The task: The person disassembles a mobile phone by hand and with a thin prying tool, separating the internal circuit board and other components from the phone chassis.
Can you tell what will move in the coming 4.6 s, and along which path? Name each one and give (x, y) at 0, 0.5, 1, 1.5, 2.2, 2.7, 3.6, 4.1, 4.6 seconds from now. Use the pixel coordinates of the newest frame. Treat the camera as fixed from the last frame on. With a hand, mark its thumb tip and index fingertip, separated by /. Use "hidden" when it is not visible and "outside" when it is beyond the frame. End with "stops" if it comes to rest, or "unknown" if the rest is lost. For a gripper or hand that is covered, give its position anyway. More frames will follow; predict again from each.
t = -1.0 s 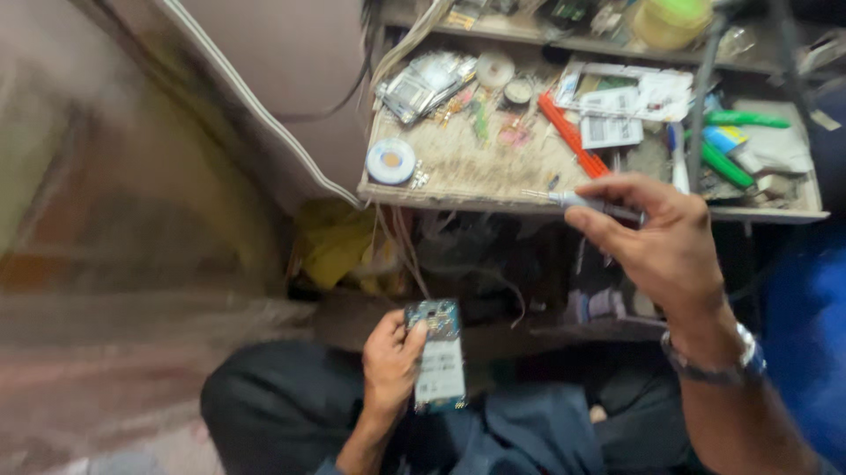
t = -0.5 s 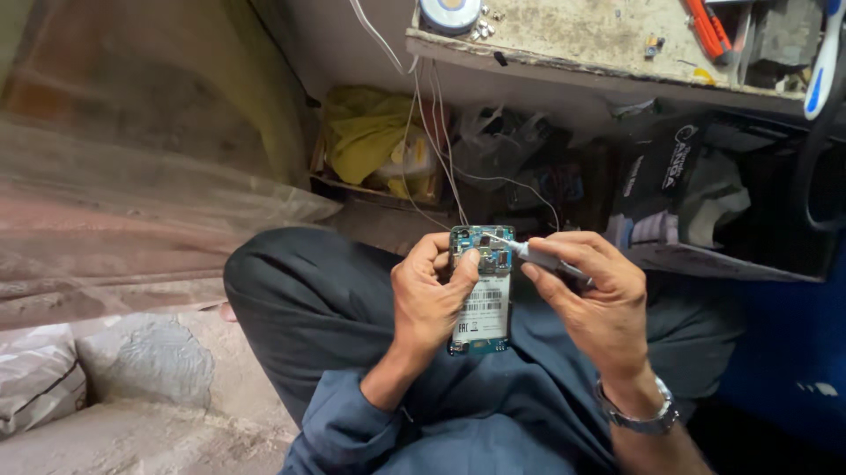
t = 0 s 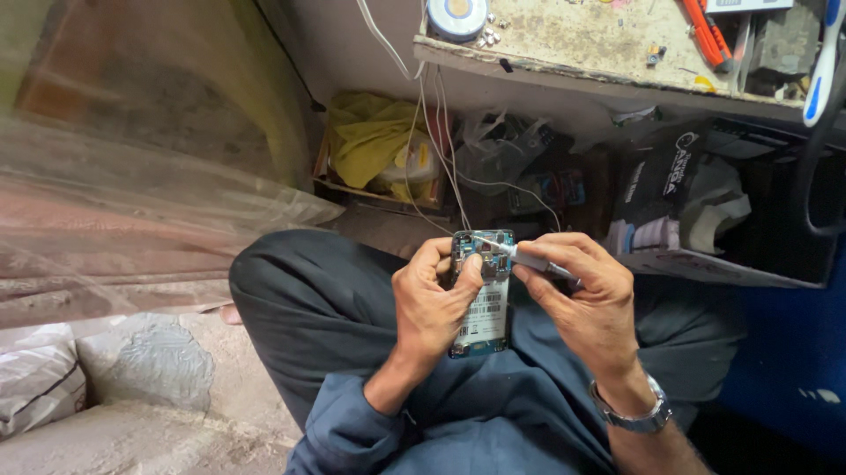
opened phone with exposed circuit board: (481, 293) (479, 292) (480, 292) (466, 262) (505, 205) (511, 199) (504, 199) (502, 201) (509, 216)
thin gray-handled screwdriver: (529, 260) (530, 259) (524, 258) (525, 264) (567, 209) (570, 202) (561, 204) stops
left hand: (479, 257)/(473, 245) (478, 256)/(472, 244) (479, 257)/(471, 245) (477, 256)/(462, 246) (520, 205)/(509, 184) (522, 201)/(514, 174) (516, 201)/(507, 178) stops
right hand: (517, 271)/(521, 245) (520, 273)/(525, 249) (517, 272)/(516, 254) (516, 276)/(520, 248) (557, 211)/(570, 197) (561, 200)/(569, 186) (553, 203)/(558, 190) (550, 198)/(553, 185) (540, 204)/(552, 189)

